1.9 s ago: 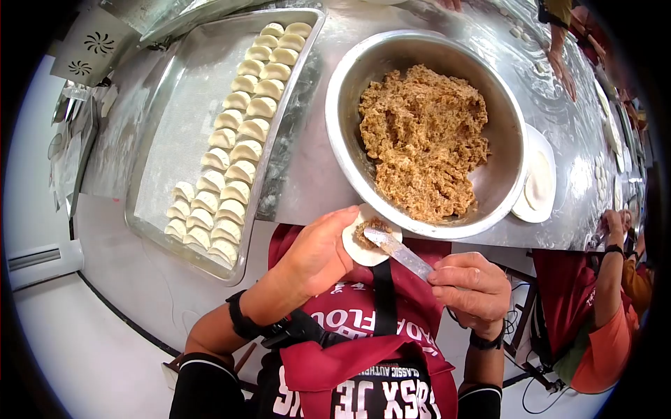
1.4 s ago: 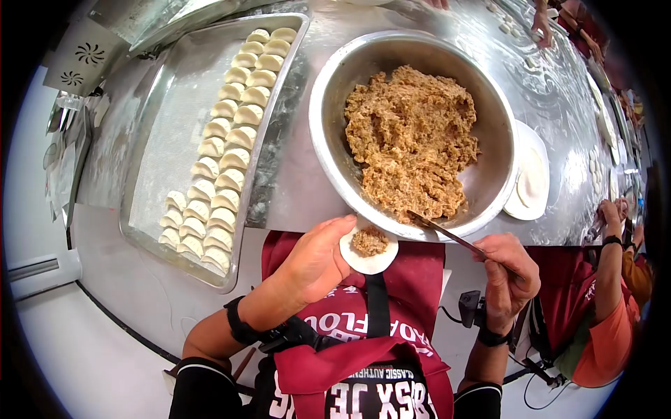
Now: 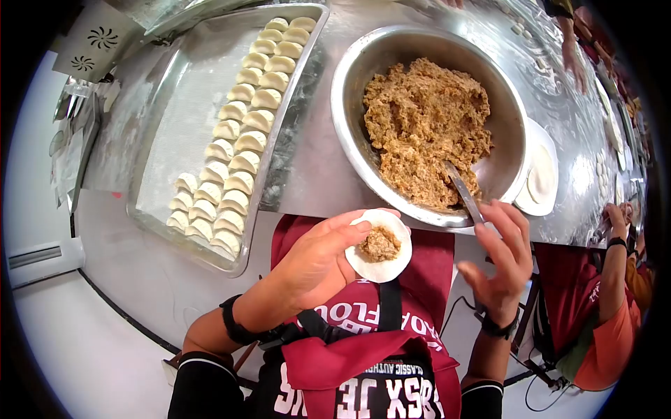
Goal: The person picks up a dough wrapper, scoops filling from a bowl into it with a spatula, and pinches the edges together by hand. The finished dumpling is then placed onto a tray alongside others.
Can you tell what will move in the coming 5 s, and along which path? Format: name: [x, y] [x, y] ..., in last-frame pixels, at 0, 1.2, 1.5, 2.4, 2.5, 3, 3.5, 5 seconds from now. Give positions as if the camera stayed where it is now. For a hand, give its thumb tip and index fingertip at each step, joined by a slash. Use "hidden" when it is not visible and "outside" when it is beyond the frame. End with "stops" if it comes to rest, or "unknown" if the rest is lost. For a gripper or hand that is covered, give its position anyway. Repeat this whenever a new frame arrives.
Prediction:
dumpling wrapper with filling: [379, 245] [387, 240] [392, 240] [391, 238] [391, 237] [392, 234] [395, 241] [393, 240]
left hand: [366, 220]/[392, 216] [400, 258]/[409, 220] [407, 258]/[414, 221] [402, 256]/[408, 214] [403, 256]/[408, 214] [399, 249]/[406, 208] [399, 259]/[411, 214] [396, 249]/[415, 209]
right hand: [457, 256]/[476, 230] [417, 253]/[436, 231] unknown

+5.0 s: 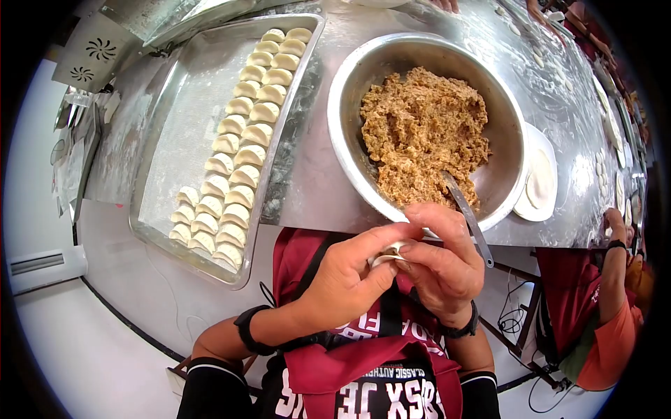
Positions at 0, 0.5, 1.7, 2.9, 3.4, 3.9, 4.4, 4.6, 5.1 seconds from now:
dumpling wrapper with filling: [390, 255] [393, 252] [394, 244] [396, 241] [394, 258] [398, 252] [396, 264] [398, 265] [408, 275]
left hand: [393, 263]/[412, 223] [397, 265]/[411, 222] [399, 258]/[406, 218] [399, 252]/[407, 216] [387, 265]/[407, 210] [399, 261]/[412, 225] [390, 273]/[403, 223] [394, 274]/[404, 227] [381, 248]/[414, 240]

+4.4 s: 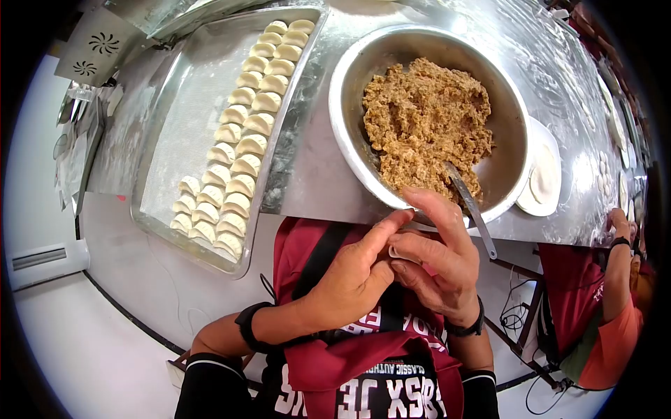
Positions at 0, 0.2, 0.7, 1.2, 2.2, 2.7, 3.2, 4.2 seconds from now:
dumpling wrapper with filling: [397, 252] [399, 254] [409, 264] [413, 270] [414, 251] [412, 238] [411, 233] [407, 225]
left hand: [391, 262]/[404, 212] [395, 263]/[405, 216] [381, 235]/[416, 229] [386, 240]/[418, 237] [391, 222]/[426, 227] [400, 204]/[439, 208] [388, 196]/[427, 199] [382, 183]/[417, 186]
right hand: [396, 259]/[400, 240] [400, 257]/[405, 239] [405, 255]/[411, 241] [401, 267]/[409, 245] [405, 258]/[409, 232] [410, 245]/[417, 225] [405, 254]/[411, 228] [394, 236]/[406, 199]

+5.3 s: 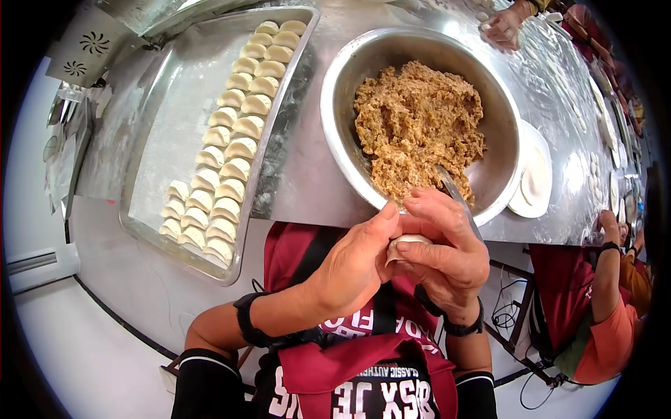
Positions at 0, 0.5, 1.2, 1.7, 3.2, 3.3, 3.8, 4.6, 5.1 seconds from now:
dumpling wrapper with filling: [405, 248] hidden hidden [421, 278] [150, 196] [145, 182] [181, 170] stops
left hand: [384, 205]/[435, 225] [408, 212]/[445, 242] [412, 222]/[441, 240] [411, 226]/[444, 256] [156, 202]/[160, 181] [150, 187]/[154, 172] [179, 172]/[187, 160] [174, 188]/[176, 170] [169, 190]/[171, 170]
right hand: [396, 263]/[403, 246] [399, 275]/[402, 258] [398, 280]/[405, 261] [401, 295]/[403, 258] [367, 271]/[367, 254] [361, 267]/[358, 257] [358, 255]/[357, 252] [365, 248]/[361, 245] [382, 291]/[380, 282]

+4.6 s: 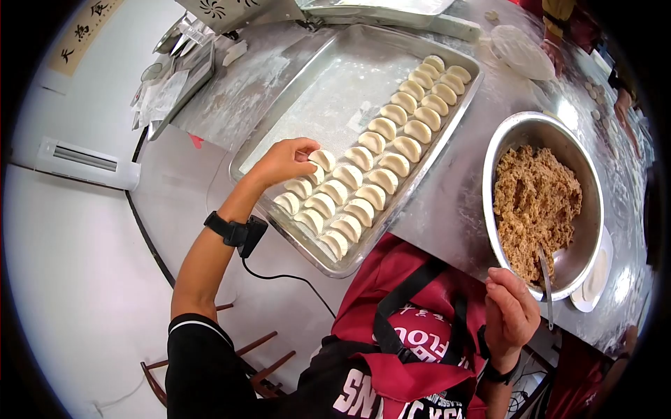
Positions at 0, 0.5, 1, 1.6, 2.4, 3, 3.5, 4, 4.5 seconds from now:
dumpling wrapper with filling: hidden hidden [596, 284] [591, 284] [602, 289] [517, 278] [470, 291] [474, 279] [481, 278]
left hand: [312, 168]/[317, 152] [303, 167]/[310, 150] [403, 289]/[429, 267] [482, 314]/[504, 303] [517, 313]/[529, 296] [518, 247]/[528, 259] [476, 280]/[481, 277] [476, 267]/[483, 264] [476, 255]/[488, 261]
right hand: [490, 288]/[495, 284] [496, 323]/[503, 314] [601, 292]/[608, 284] [598, 276]/[599, 274] [607, 286]/[608, 284] [575, 313]/[582, 305] [559, 276]/[565, 268] [566, 283]/[570, 275] [568, 289]/[568, 281]

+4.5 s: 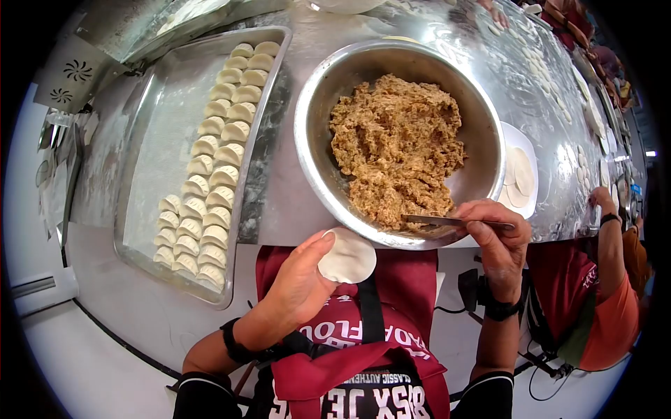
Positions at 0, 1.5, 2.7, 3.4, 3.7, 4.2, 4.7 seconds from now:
flat metal spatula: [456, 222] [376, 272] [394, 263] [424, 221] [423, 231] [380, 268] [440, 213]
dumpling wrapper with filling: [347, 256] [333, 264] [331, 260] [334, 254] [342, 252] [343, 258] [336, 265]
left hand: [328, 235]/[350, 233] [312, 241]/[345, 241] [306, 233]/[342, 233] [307, 232]/[337, 229] [317, 227]/[346, 224] [318, 233]/[350, 232] [311, 241]/[339, 241]
right hand: [469, 225]/[464, 216] [418, 281]/[412, 270] [443, 267]/[440, 253] [453, 237]/[453, 229] [460, 244]/[457, 237] [430, 294]/[429, 287] [458, 242]/[461, 235]

